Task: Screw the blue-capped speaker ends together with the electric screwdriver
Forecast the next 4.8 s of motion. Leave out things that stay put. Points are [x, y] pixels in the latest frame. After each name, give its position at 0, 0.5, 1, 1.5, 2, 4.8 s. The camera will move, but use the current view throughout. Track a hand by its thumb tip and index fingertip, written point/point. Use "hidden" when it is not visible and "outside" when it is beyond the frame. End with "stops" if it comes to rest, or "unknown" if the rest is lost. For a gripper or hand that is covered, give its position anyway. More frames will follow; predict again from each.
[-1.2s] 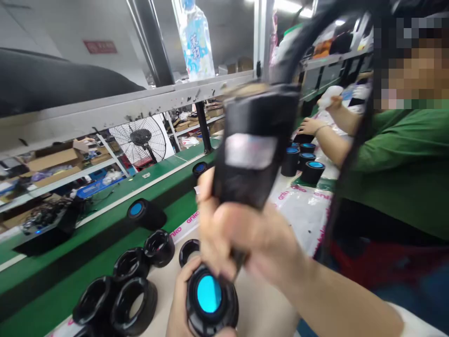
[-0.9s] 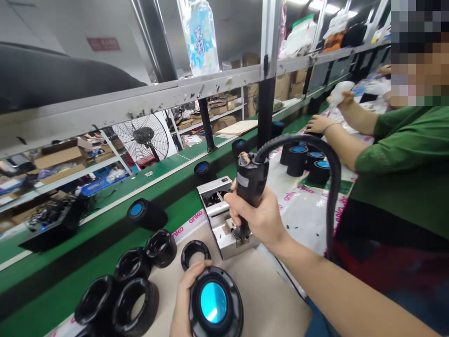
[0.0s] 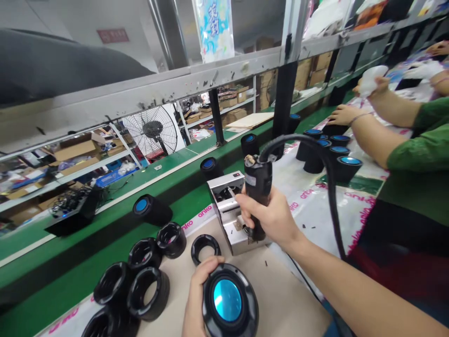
black corded electric screwdriver: [257, 197] [260, 191] [264, 189] [270, 189] [270, 188] [315, 181]
right hand: [231, 194]/[247, 196] [233, 193]/[246, 195] [233, 190]/[246, 188] [236, 191]/[250, 187] [236, 193]/[251, 187] [289, 153]/[278, 165]

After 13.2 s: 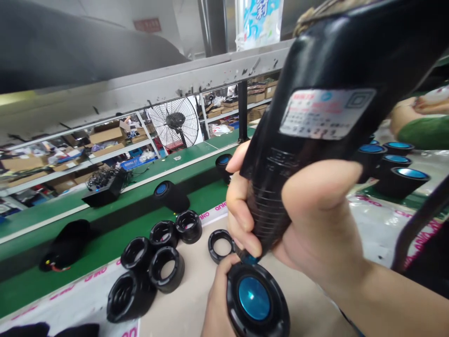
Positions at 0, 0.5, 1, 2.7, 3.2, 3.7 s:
black corded electric screwdriver: [309, 140] [212, 188] [383, 138] hidden [377, 157] [299, 202]
black speaker with blue cap: [255, 301] [255, 303] hidden [249, 319] [254, 303] [255, 303]

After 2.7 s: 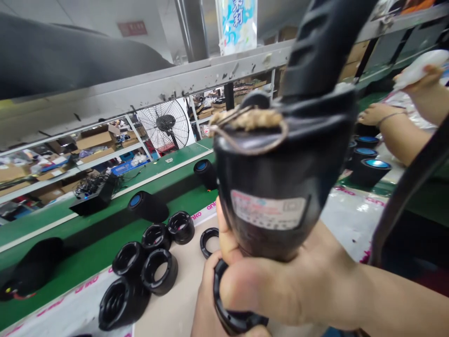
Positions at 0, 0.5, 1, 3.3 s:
black corded electric screwdriver: hidden [320, 153] [275, 196] hidden
black speaker with blue cap: [235, 309] [241, 294] [241, 294] hidden
left hand: [285, 331]/[240, 251] [267, 329]/[227, 255] outside/[229, 255] unknown

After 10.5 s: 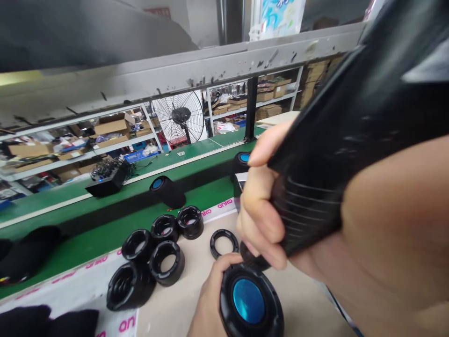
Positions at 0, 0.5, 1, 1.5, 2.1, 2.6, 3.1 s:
black corded electric screwdriver: hidden [251, 175] hidden [307, 184] hidden hidden [413, 164]
left hand: outside/[242, 260] outside/[247, 255] [271, 332]/[239, 259] [242, 275]/[241, 259] outside/[237, 259] outside/[247, 261] outside/[242, 257]

